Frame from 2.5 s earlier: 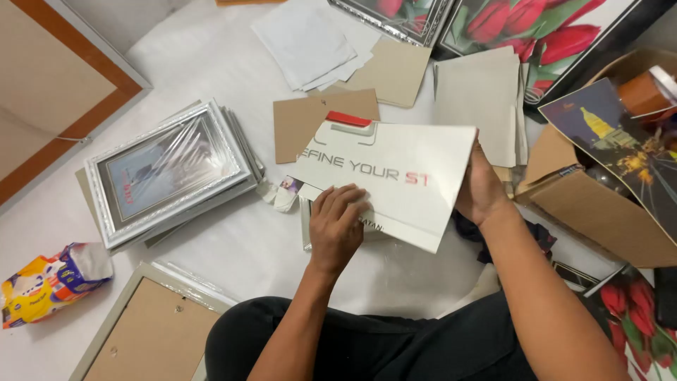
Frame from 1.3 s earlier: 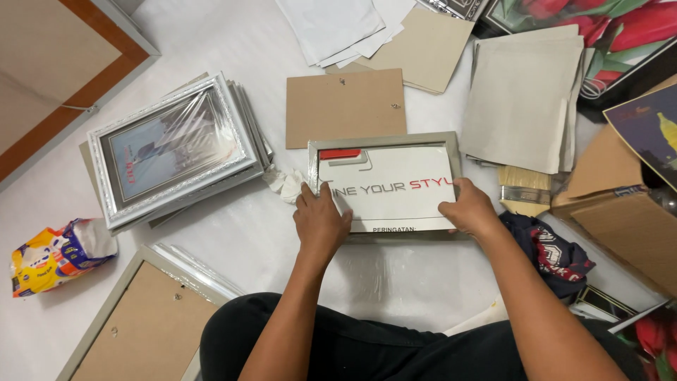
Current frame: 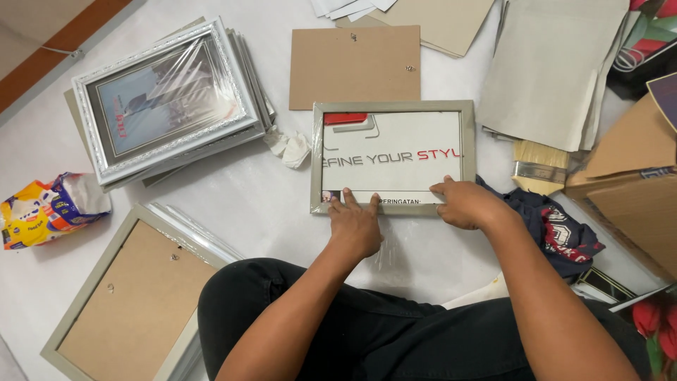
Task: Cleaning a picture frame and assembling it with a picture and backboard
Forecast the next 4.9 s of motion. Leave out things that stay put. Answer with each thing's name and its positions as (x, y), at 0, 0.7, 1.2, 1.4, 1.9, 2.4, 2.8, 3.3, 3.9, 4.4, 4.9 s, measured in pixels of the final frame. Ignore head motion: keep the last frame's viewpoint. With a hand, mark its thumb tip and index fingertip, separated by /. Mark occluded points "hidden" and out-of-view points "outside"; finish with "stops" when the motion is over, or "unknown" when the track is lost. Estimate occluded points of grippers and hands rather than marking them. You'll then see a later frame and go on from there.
white printed sheet reading 'DEFINE YOUR STYLE': (391, 158) (391, 160) (391, 160) (392, 159) (395, 161) (408, 160) (424, 159) (398, 159) (389, 154) (397, 154) (396, 155)
left hand: (381, 238)/(373, 196) (382, 234)/(372, 197) (382, 232)/(373, 198) (382, 232)/(373, 197) (378, 223)/(364, 192) (389, 215)/(375, 187) (397, 214)/(384, 186) (376, 212)/(365, 186) (376, 211)/(365, 184) (384, 199)/(344, 167) (387, 203)/(350, 164)
right hand: (445, 209)/(436, 190) (440, 209)/(437, 187) (436, 209)/(434, 188) (435, 209)/(434, 187) (432, 208)/(431, 187) (431, 207)/(428, 189) (443, 206)/(438, 202) (424, 204)/(424, 191) (427, 201)/(426, 180) (418, 193)/(440, 169) (411, 195)/(443, 162)

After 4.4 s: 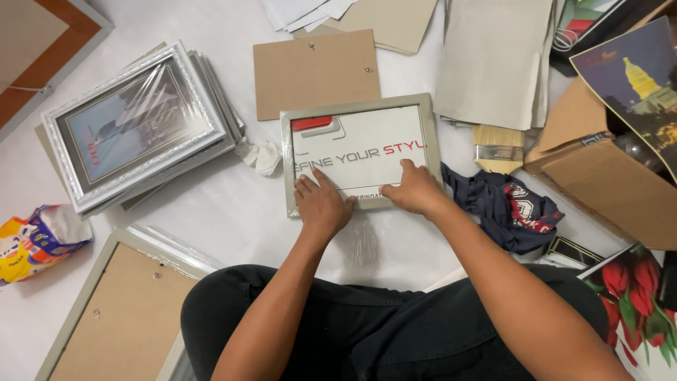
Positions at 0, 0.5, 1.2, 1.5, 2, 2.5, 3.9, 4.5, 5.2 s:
white printed sheet reading 'DEFINE YOUR STYLE': (360, 153) (360, 154) (356, 147) (363, 134) (280, 100) (333, 70) (348, 83) stops
wide paintbrush with orange-tipped handle: (498, 151) (498, 151) (498, 151) (498, 151) (498, 151) (498, 151) (520, 155) (351, 116) (275, 163)
dark navy cloth with red and white print: (512, 210) (512, 210) (512, 210) (512, 210) (512, 210) (512, 210) (512, 210) (512, 210) (463, 208)
left hand: (354, 199)/(313, 171) (357, 202)/(319, 169) (339, 173)/(346, 174) (347, 167)/(360, 174) (261, 156)/(250, 139) (315, 138)/(308, 113) (520, 164)/(503, 166) (330, 127)/(341, 128) (255, 171)/(271, 171)
right hand: (384, 189)/(404, 164) (376, 191)/(406, 157) (421, 128)/(435, 109) (414, 145)/(422, 130) (402, 153)/(412, 146) (431, 108)/(420, 93) (428, 117)/(423, 117) (440, 105)/(435, 104) (483, 189)/(499, 178)

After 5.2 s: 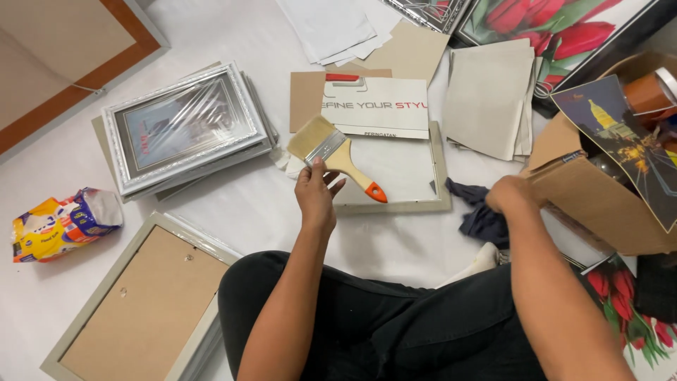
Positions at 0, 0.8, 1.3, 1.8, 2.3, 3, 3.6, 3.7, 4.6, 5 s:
wide paintbrush with orange-tipped handle: (333, 155) (476, 94) (509, 91) (452, 132) (424, 148) (360, 180) (341, 142) (344, 154) (376, 168) (422, 151)
dark navy cloth with red and white print: (481, 215) (510, 188) stops
left hand: (318, 158)/(327, 162) (398, 139)/(398, 155) (413, 126)/(403, 135) (384, 162)/(366, 149) (333, 146)/(336, 130) (321, 221)/(309, 172) (328, 224)/(309, 176) (328, 223)/(310, 176) (321, 223)/(307, 175) (322, 222)/(307, 176)
right hand: (498, 200)/(510, 193) (475, 133)/(476, 117) (529, 104)/(524, 100) (451, 138)/(449, 138) (421, 161)/(431, 166) (377, 193)/(363, 184) (354, 159)/(344, 151) (358, 175)/(346, 167) (383, 185)/(377, 173) (420, 166)/(421, 165)

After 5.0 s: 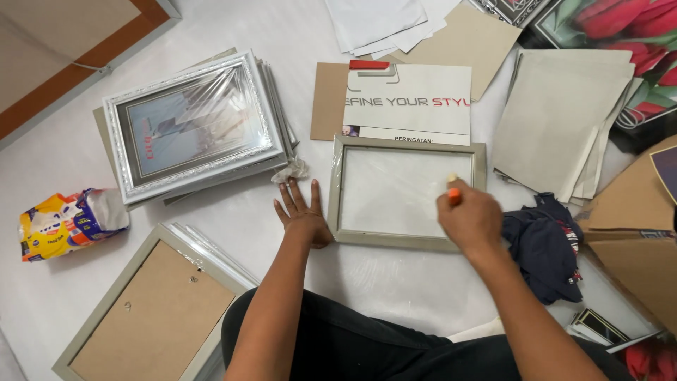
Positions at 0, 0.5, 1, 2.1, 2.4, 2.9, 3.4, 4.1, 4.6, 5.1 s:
wide paintbrush with orange-tipped handle: (453, 188) (361, 162) (475, 200) (383, 209) (500, 211) (475, 212) (486, 204) (391, 214) (405, 190) (473, 180)
right hand: (446, 195)/(446, 190) (367, 168)/(362, 156) (481, 195)/(482, 187) (387, 213)/(381, 198) (505, 214)/(502, 201) (486, 214)/(481, 200) (493, 209)/(491, 193) (399, 220)/(393, 203) (413, 194)/(410, 181) (477, 185)/(477, 172)

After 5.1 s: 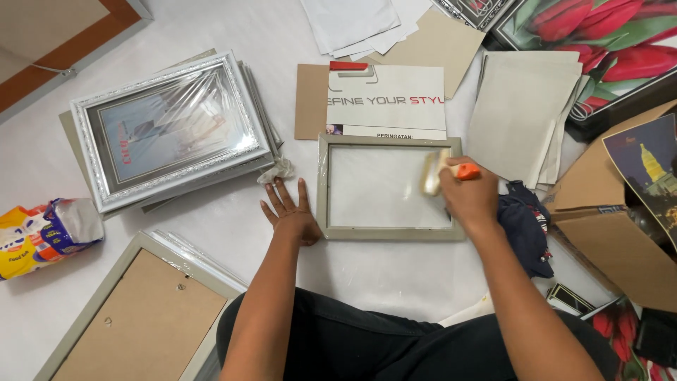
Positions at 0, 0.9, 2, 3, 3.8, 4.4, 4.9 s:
wide paintbrush with orange-tipped handle: (442, 171) (354, 159) (385, 198) (453, 150) (417, 190) (353, 174) (450, 160)
right hand: (447, 176)/(446, 164) (359, 161)/(358, 151) (378, 204)/(378, 204) (453, 154)/(451, 146) (429, 185)/(423, 178) (359, 177)/(353, 170) (441, 165)/(441, 163)

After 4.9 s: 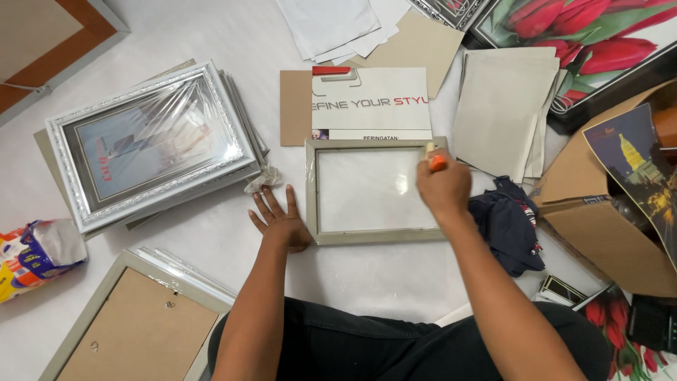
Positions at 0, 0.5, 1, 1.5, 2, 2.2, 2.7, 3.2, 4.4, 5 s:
wide paintbrush with orange-tipped handle: (435, 158) (383, 164) (472, 188) (473, 212) (474, 223) stops
crumpled white tissue: (262, 180) (262, 180) (262, 180) (262, 180) (255, 190) (273, 222) (418, 198) (408, 178) (429, 141) (446, 192)
left hand: (303, 243)/(283, 189) (298, 244)/(282, 187) (284, 246)/(278, 184) (281, 242)/(262, 182) (263, 198)/(243, 187) (261, 199)/(234, 192) (352, 178)/(346, 186) (378, 183)/(345, 175) (415, 161)/(397, 140) (414, 210)/(402, 196)
right hand: (427, 163)/(427, 161) (396, 166)/(393, 155) (471, 201)/(466, 197) (469, 200)/(488, 183) (455, 197)/(464, 177) (453, 194)/(461, 174) (411, 196)/(407, 173) (403, 195)/(411, 176) (487, 158)/(470, 144) (488, 155)/(475, 140)

